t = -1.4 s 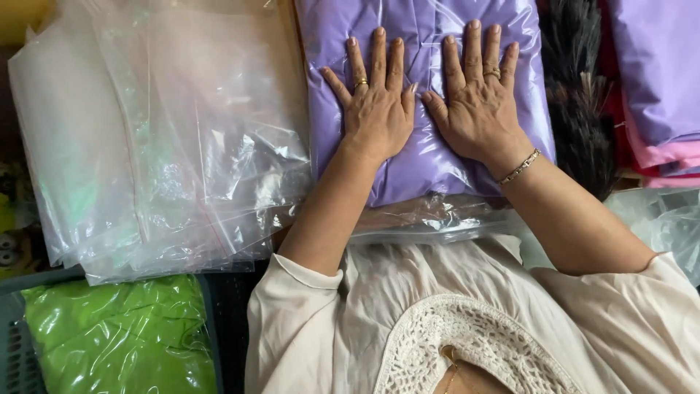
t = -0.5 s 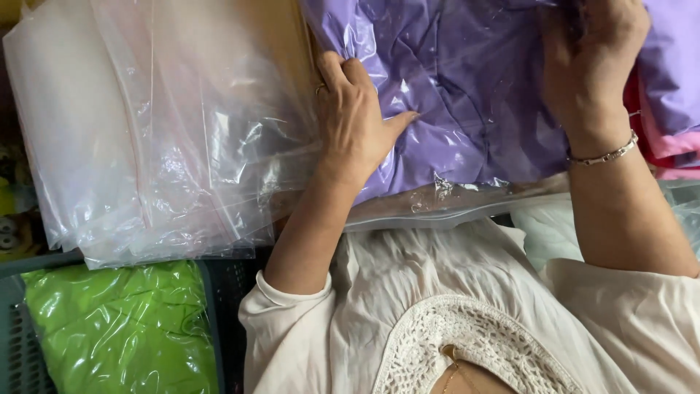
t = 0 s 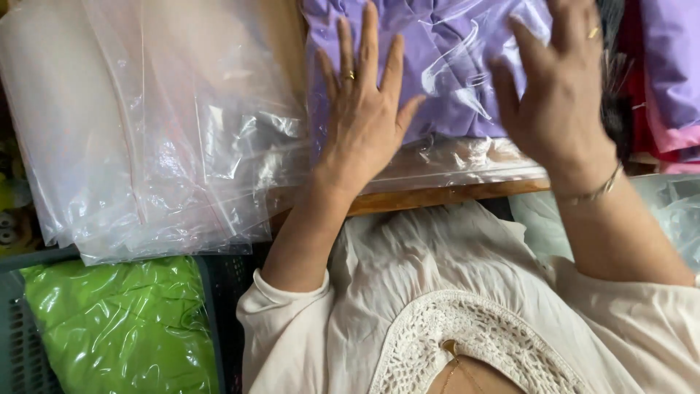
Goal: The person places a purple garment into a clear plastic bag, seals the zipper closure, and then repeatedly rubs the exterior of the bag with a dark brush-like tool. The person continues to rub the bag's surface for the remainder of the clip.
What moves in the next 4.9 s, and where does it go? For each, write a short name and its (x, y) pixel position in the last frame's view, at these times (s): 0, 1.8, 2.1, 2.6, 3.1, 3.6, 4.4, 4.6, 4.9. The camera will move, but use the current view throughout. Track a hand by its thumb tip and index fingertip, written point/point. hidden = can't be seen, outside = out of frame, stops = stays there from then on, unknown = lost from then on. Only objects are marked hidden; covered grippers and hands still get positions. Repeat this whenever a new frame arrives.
clear zip bag with purple garment: (432, 66) (430, 55) (428, 46) (432, 51) (426, 61) stops
left hand: (425, 99)/(397, 35) (457, 116)/(459, 31) (446, 89)/(435, 4) (437, 91)/(425, 58) (422, 125)/(420, 127) (407, 116)/(410, 130) (415, 127)/(407, 137) (414, 126)/(408, 137) (420, 135)/(413, 147)

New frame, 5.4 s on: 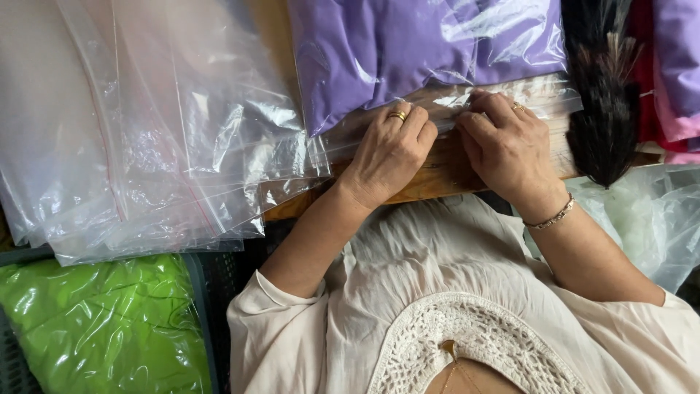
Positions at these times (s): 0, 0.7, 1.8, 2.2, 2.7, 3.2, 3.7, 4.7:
clear zip bag with purple garment: (429, 44) (428, 43) (428, 44) (428, 49) (432, 48) (429, 52) (425, 60) (438, 42)
left hand: (421, 126)/(421, 135) (424, 127)/(422, 139) (423, 136)/(423, 146) (419, 135)/(422, 144) (406, 124)/(416, 146) (404, 127)/(418, 138) (390, 141)/(394, 147) (358, 120)/(362, 119)
right hand: (458, 120)/(459, 122) (464, 129)/(455, 128) (458, 142)/(454, 125) (432, 155)/(440, 122) (505, 135)/(502, 116) (484, 131)/(503, 111) (414, 157)/(420, 125) (438, 103)/(438, 96)

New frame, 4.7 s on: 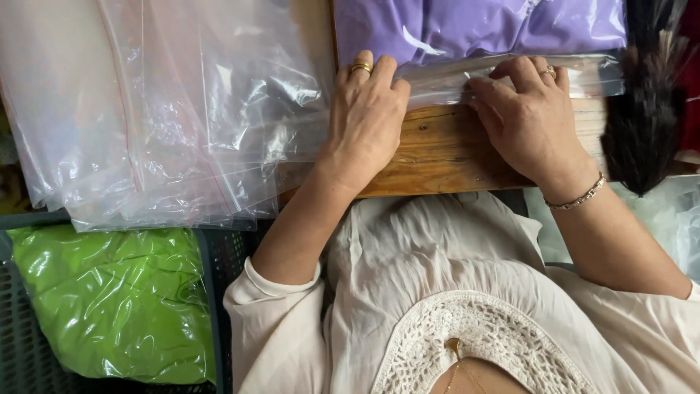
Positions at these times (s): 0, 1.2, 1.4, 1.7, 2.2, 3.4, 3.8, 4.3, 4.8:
clear zip bag with purple garment: (479, 27) (489, 24) (491, 21) (493, 24) (491, 20) (500, 24) (502, 22) (507, 25) (505, 32)
left hand: (385, 106)/(390, 105) (394, 97)/(398, 96) (408, 94)/(403, 97) (410, 95)/(405, 101) (403, 96)/(392, 96) (421, 111)/(422, 110) (410, 112)/(418, 116) (411, 111)/(407, 118) (434, 121)/(421, 119)
right hand: (472, 94)/(472, 86) (458, 75)/(458, 68) (461, 80)/(457, 66) (442, 81)/(443, 78) (453, 78)/(454, 75) (431, 99)/(434, 105) (421, 106)/(428, 108) (450, 102)/(466, 101) (473, 110)/(469, 101)

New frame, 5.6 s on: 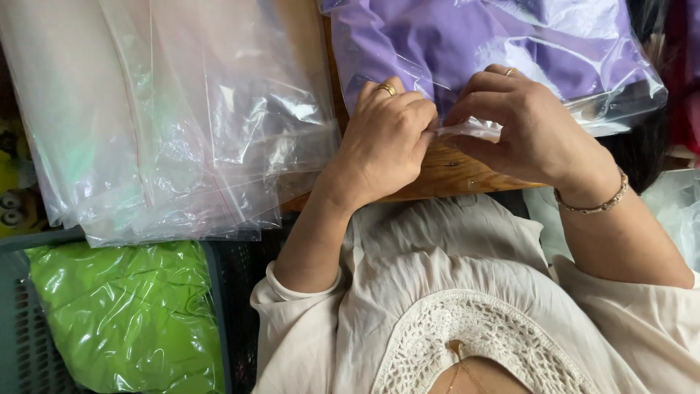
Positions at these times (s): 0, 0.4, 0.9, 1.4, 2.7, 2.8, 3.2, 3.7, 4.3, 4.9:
clear zip bag with purple garment: (483, 46) (488, 44) (489, 49) (491, 51) (490, 47) (478, 48) (470, 62) (468, 57) (449, 36) (430, 54)
left hand: (419, 128)/(417, 138) (415, 138)/(404, 146) (408, 145)/(396, 152) (413, 140)/(402, 149) (376, 103)/(365, 114) (340, 90)/(333, 99) (400, 102)/(395, 77) (408, 61)/(349, 8) (366, 24)/outside (486, 128)/(511, 76)
right hand: (449, 138)/(447, 125) (450, 126)/(450, 127) (444, 122)/(442, 127) (429, 124)/(431, 128) (475, 122)/(487, 121) (498, 115)/(507, 114) (467, 184)/(470, 155) (549, 38)/(562, 30) (545, 37)/outside (507, 146)/(513, 117)

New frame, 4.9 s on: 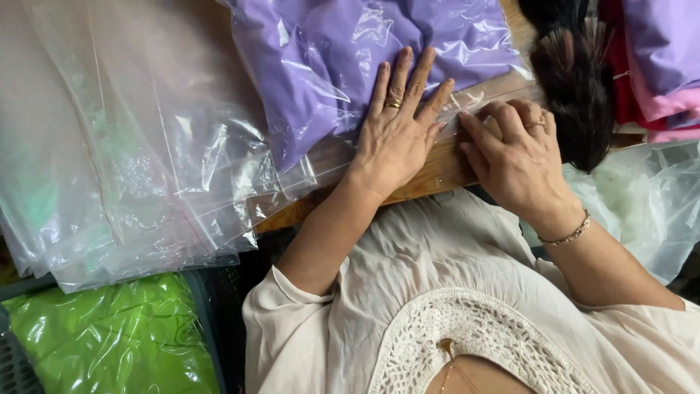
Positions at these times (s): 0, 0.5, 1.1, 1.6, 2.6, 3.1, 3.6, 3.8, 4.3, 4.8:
clear zip bag with purple garment: (377, 60) (372, 57) (371, 55) (371, 56) (371, 56) (369, 56) (368, 56) (381, 56) (380, 81) (397, 76)
left hand: (443, 126)/(458, 73) (444, 124)/(456, 74) (441, 124)/(454, 75) (442, 124)/(454, 75) (436, 122)/(452, 73) (443, 118)/(451, 71) (444, 126)/(452, 77) (463, 130)/(463, 90) (444, 122)/(371, 50) (449, 114)/(396, 41)
right hand: (464, 142)/(465, 113) (518, 100)/(518, 94) (527, 77)/(547, 76) (533, 92)/(537, 90) (460, 110)/(466, 116) (508, 71)/(506, 78) (524, 60)/(550, 89) (495, 69)/outside (467, 127)/(475, 126) (469, 55)/(456, 21)

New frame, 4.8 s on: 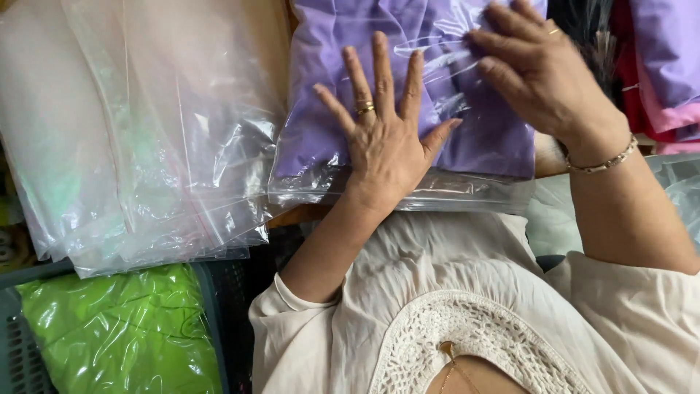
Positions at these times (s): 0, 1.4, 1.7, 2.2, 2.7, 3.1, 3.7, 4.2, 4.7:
clear zip bag with purple garment: (413, 82) (441, 27) (433, 62) (433, 63) (427, 58) stops
dark feather duster: (591, 49) (591, 49) (591, 49) (591, 49) (591, 49) (591, 49) (639, 36) (345, 66) (624, 3)
left hand: (463, 120)/(415, 49) (433, 78)/(477, 52) (416, 203)/(404, 71) (421, 81)/(391, 27) (424, 72)/(390, 19) (423, 74)/(383, 21) (421, 74)/(383, 22) (429, 96)/(405, 47) (432, 79)/(396, 25)
right hand: (485, 64)/(473, 32) (567, 43)/(547, 3) (507, 185)/(504, 95) (452, 88)/(446, 27) (553, 129)/(595, 136) (622, 124)/(661, 60) (641, 100)/(657, 40) (438, 150)/(408, 103) (631, 60)/(632, 36)

